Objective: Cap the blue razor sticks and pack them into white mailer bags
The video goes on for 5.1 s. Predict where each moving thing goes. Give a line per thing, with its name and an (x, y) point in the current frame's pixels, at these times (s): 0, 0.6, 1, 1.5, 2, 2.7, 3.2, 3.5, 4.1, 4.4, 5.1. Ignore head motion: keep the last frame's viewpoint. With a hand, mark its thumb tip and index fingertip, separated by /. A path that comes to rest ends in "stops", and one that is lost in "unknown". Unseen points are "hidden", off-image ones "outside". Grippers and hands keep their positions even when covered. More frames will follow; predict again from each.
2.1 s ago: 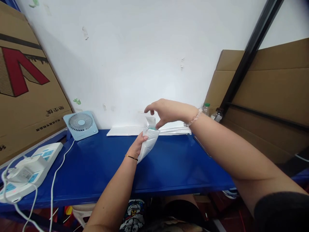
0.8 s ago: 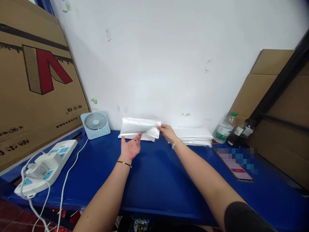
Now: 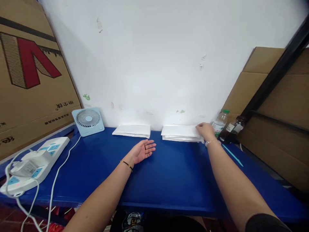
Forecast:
white bubble mailer bag: (132, 130) (132, 130) (134, 128) (148, 129) (152, 129) stops
white bubble mailer bag: (182, 130) (170, 138) (172, 152) (166, 151) (167, 151) (157, 141) (153, 138) (142, 136) (121, 147) stops
small stack of white mailer bags: (132, 132) (132, 132) (133, 131) (147, 133) (145, 132) stops
bunch of blue razor sticks: hidden hidden hidden hidden hidden hidden (172, 152) (166, 153) (167, 166) stops
left hand: (148, 140)/(154, 141) (156, 135)/(162, 135) (124, 129)/(118, 126) (144, 139)/(138, 126) (158, 159)/(164, 144) (150, 144)/(155, 136) (147, 141)/(154, 132) (135, 139)/(145, 129) (143, 152)/(144, 140) (165, 156)/(164, 153) (161, 149)/(160, 150)
right hand: (196, 127)/(197, 128) (185, 135)/(184, 132) (186, 150)/(183, 145) (180, 148)/(178, 142) (179, 148)/(180, 144) (180, 143)/(179, 145) (168, 159)/(165, 145) (166, 156)/(163, 149) (175, 150)/(171, 146) (177, 153)/(176, 153) (171, 149)/(172, 149)

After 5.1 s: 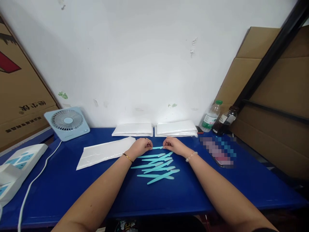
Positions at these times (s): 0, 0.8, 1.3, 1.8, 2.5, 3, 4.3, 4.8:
left hand: (152, 149)/(152, 149) (154, 157)/(152, 154) (153, 148)/(151, 145) (155, 145)/(154, 149) (159, 159)/(156, 157) (155, 158)/(152, 152) (152, 151)/(151, 148) (151, 149)/(150, 150)
right hand: (164, 147)/(164, 148) (161, 155)/(162, 154) (173, 149)/(173, 148) (170, 152)/(171, 152) (168, 160)/(169, 158) (168, 153)/(168, 152) (172, 158)/(172, 156) (173, 149)/(174, 148)

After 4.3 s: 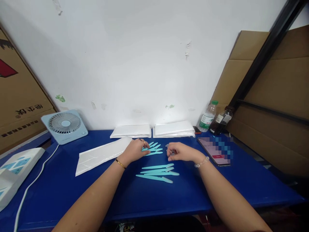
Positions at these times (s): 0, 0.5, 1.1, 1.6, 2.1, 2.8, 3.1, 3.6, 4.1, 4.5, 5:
left hand: (150, 152)/(149, 149) (149, 151)/(148, 151) (155, 160)/(154, 161) (156, 173)/(154, 166) (149, 156)/(148, 158) (154, 161)/(153, 163) (150, 153)/(148, 155) (150, 152)/(148, 154) (155, 166)/(152, 162) (150, 160)/(150, 162) (150, 160)/(150, 163)
right hand: (169, 159)/(170, 156) (171, 150)/(172, 149) (167, 159)/(168, 159) (171, 177)/(172, 171) (172, 154)/(172, 155) (166, 156)/(167, 157) (170, 148)/(170, 151) (168, 148)/(167, 148) (171, 157)/(170, 157) (174, 157)/(172, 156) (169, 158)/(168, 158)

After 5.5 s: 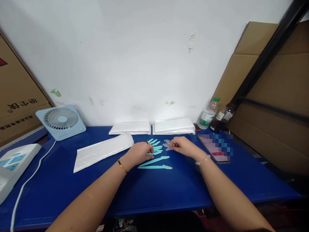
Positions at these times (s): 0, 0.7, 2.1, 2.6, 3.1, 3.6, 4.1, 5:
left hand: (152, 157)/(151, 156) (153, 157)/(151, 157) (150, 144)/(148, 148) (151, 144)/(149, 148) (150, 144)/(149, 148) (150, 144)/(149, 149) (152, 145)/(150, 149) (149, 150)/(147, 153)
right hand: (172, 149)/(170, 150) (168, 154)/(167, 154) (169, 150)/(169, 150) (168, 144)/(167, 144) (167, 145)/(167, 144) (167, 145)/(167, 144) (165, 146)/(165, 145) (170, 147)/(170, 148)

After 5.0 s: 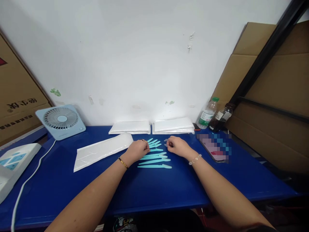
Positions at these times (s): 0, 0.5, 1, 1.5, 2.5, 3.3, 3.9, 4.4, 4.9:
left hand: (149, 150)/(147, 152) (148, 147)/(146, 149) (151, 151)/(150, 154) (150, 148)/(147, 147) (147, 145)/(145, 149) (145, 144)/(144, 147) (149, 146)/(147, 150) (145, 143)/(144, 144) (146, 143)/(145, 145)
right hand: (170, 147)/(170, 147) (170, 146)/(168, 142) (168, 150)/(165, 145) (175, 141)/(173, 142) (166, 143)/(166, 145) (173, 141)/(173, 142) (164, 145)/(164, 147) (168, 142)/(168, 143) (166, 144)/(166, 144)

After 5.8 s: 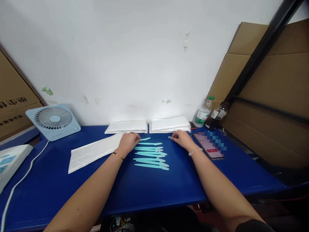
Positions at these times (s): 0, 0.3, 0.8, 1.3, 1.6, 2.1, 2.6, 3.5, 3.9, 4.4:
white bubble mailer bag: (97, 151) (97, 151) (97, 151) (97, 151) (97, 151) (97, 151) (97, 152) (107, 132) (125, 140) (133, 144)
bunch of blue razor sticks: (151, 155) (151, 155) (151, 155) (151, 155) (152, 155) (152, 158) (151, 148) (149, 158) (165, 128) (154, 124)
left hand: (139, 140)/(139, 141) (142, 141)/(143, 144) (145, 140)/(146, 143) (148, 141)/(149, 144) (151, 158)/(150, 142) (149, 163)/(149, 159) (135, 155)/(132, 130) (108, 132)/(117, 112) (129, 147)/(140, 127) (138, 157)/(150, 134)
right hand: (173, 139)/(172, 139) (169, 141)/(166, 140) (164, 134)/(163, 134) (159, 139)/(157, 139) (157, 163)/(153, 140) (158, 161)/(155, 158) (159, 150)/(159, 148) (163, 158)/(157, 156) (175, 135)/(174, 138) (169, 122)/(172, 122)

